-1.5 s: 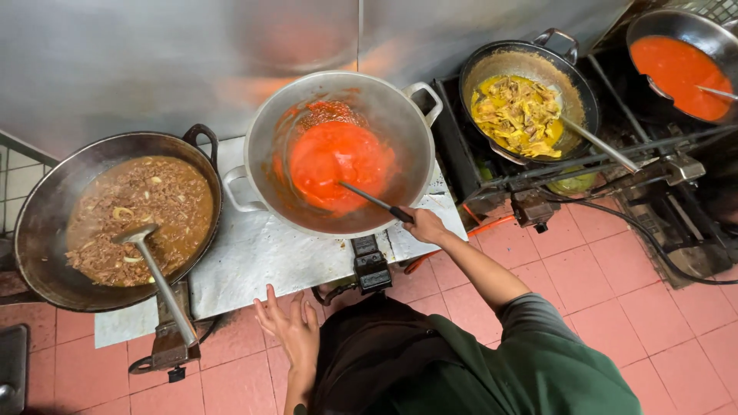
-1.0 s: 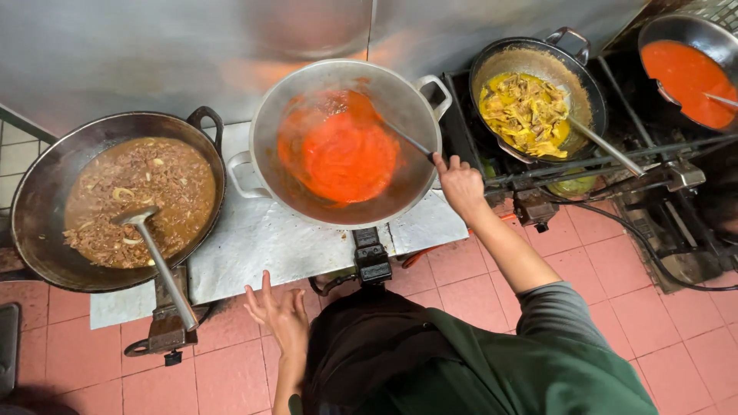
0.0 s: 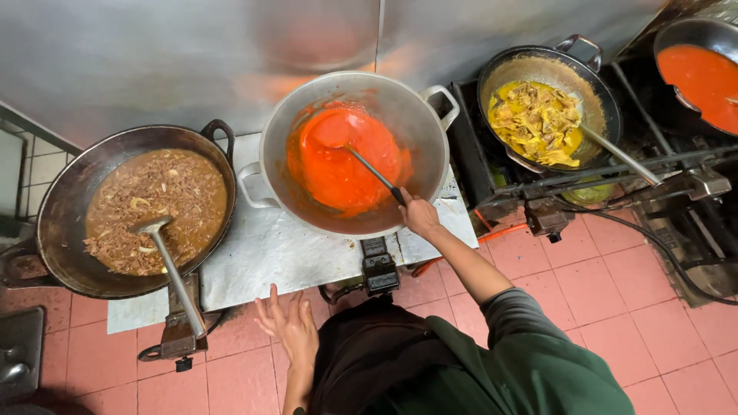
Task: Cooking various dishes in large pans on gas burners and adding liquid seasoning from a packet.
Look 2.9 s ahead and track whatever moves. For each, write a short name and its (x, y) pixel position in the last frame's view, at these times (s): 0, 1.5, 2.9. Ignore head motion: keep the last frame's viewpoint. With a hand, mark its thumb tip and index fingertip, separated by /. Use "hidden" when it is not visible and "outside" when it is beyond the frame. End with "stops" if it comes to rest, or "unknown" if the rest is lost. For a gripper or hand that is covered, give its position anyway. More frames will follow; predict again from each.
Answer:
metal ladle with black handle: (369, 167) (366, 164) (389, 162)
left hand: (306, 301)/(302, 291) (302, 305)/(299, 298) (327, 306)/(323, 300)
right hand: (402, 207)/(403, 186) (405, 212)/(406, 191) (441, 203)/(426, 188)

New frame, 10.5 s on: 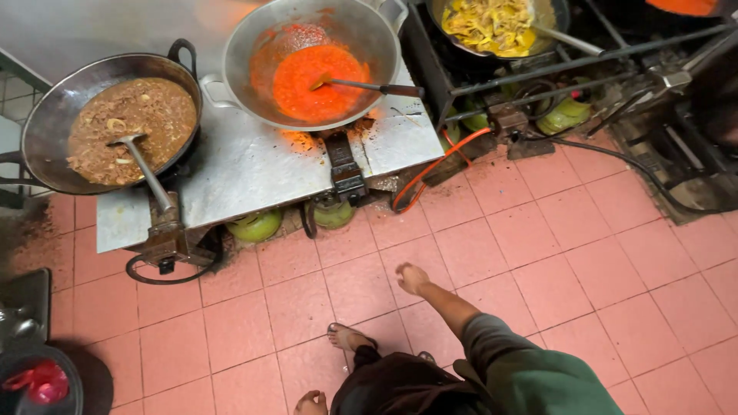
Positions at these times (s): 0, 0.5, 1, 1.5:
right hand: (400, 278)/(398, 271) (515, 350)/(525, 355) (399, 292)/(398, 279) (340, 226)/(344, 209)

